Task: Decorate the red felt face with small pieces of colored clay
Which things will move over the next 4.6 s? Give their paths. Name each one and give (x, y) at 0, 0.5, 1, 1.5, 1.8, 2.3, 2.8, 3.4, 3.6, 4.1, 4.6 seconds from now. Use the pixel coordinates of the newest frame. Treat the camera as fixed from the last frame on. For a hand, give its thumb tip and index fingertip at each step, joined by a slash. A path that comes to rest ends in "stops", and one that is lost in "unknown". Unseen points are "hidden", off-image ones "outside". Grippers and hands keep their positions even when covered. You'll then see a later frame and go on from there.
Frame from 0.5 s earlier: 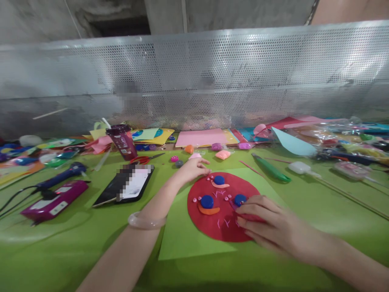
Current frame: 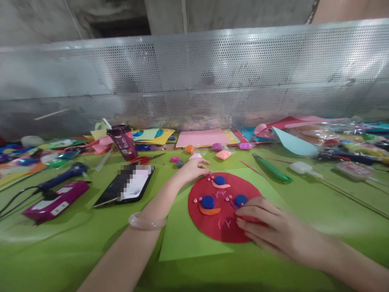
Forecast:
right hand: (251, 230)/(238, 226) (252, 231)/(238, 225) (253, 229)/(240, 225) (255, 226)/(241, 224) (254, 224)/(240, 222) (254, 223)/(240, 222) (255, 225)/(241, 220) (255, 229)/(241, 222) (256, 231)/(241, 225) (255, 235)/(238, 226) (242, 162)/(240, 159)

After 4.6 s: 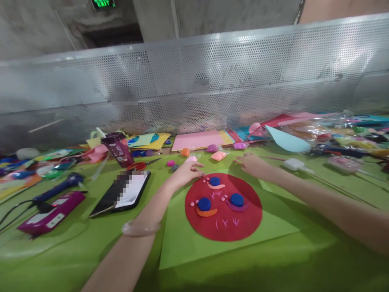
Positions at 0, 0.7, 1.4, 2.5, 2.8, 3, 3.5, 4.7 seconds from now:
green-handled scissors: (268, 169) (273, 169) (306, 202) (325, 225) (325, 223) (319, 223) (323, 226) (265, 163)
left hand: (205, 174)/(205, 168) (204, 172)/(203, 164) (203, 169)/(202, 164) (202, 171)/(202, 169) (203, 172)/(202, 168) (202, 171)/(201, 167) (201, 172)/(202, 168) (203, 162)/(201, 157)
right hand: (236, 162)/(234, 159) (250, 159)/(251, 155) (279, 212)/(260, 210) (280, 222)/(265, 216) (283, 222)/(265, 214) (283, 222)/(266, 217) (283, 221)/(268, 217) (248, 154)/(248, 155)

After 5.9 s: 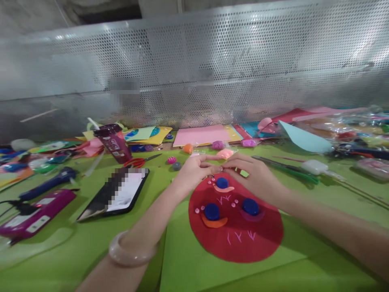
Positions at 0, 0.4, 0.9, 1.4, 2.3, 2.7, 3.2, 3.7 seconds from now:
long thin pink clay strip: (224, 170) (225, 170) (224, 171) (224, 171) (223, 171) (243, 154) (239, 161) hidden
left hand: (224, 168)/(222, 158) (225, 170)/(223, 159) (224, 168)/(223, 159) (224, 172)/(224, 162) (225, 171)/(225, 161) (219, 166)/(216, 159) (211, 168)/(206, 160) (209, 169)/(206, 159)
right hand: (228, 168)/(223, 170) (228, 171)/(224, 172) (230, 172)/(227, 174) (228, 174)/(225, 176) (229, 172)/(225, 174) (240, 156)/(237, 158) (234, 162)/(232, 162) (252, 166)/(232, 162)

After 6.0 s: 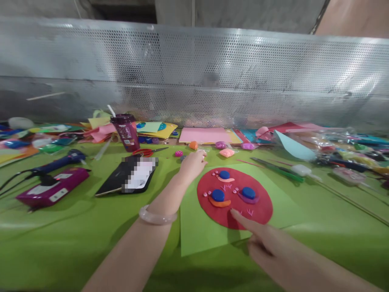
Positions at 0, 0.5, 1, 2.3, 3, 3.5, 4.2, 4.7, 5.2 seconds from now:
left hand: (205, 164)/(207, 157) (205, 164)/(206, 159) (206, 161)/(207, 160) (209, 165)/(209, 165) (207, 162)/(208, 163) (208, 162)/(209, 163) (209, 164)/(210, 164) stops
right hand: (249, 247)/(228, 212) (246, 249)/(233, 212) (242, 264)/(228, 219) (254, 226)/(237, 226) (255, 228)/(234, 225) (253, 225)/(233, 217) (247, 224)/(226, 214) (247, 221)/(227, 214) (252, 221)/(233, 218)

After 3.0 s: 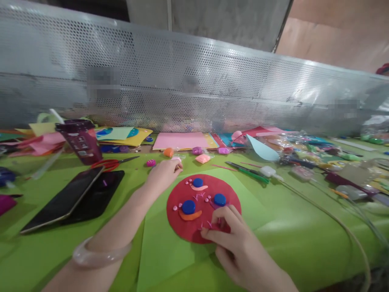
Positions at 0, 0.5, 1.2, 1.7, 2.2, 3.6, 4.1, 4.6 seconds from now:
right hand: (223, 239)/(203, 239) (221, 237)/(202, 231) (216, 235)/(196, 228) (216, 232)/(197, 228) (220, 232)/(202, 232) unknown

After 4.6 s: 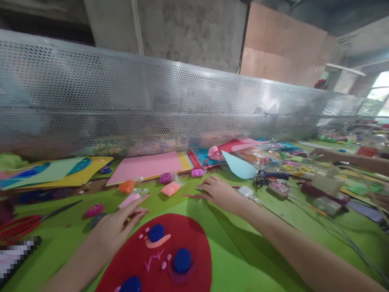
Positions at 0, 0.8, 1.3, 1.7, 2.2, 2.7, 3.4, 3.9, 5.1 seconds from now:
long thin pink clay strip: (194, 196) (194, 196) (189, 190) (181, 197) (180, 202) (180, 202) hidden hidden hidden
left hand: (140, 212)/(147, 196) (143, 210)/(149, 192) (144, 203)/(144, 186) (152, 200)/(155, 198) (153, 202)/(153, 183) (144, 196)/(144, 182) (150, 205)/(157, 189) (155, 211)/(160, 194) (147, 201)/(146, 190)
right hand: (202, 195)/(198, 190) (204, 191)/(197, 192) (197, 196)/(189, 191) (189, 209)/(179, 204) (161, 255)/(139, 262) unknown

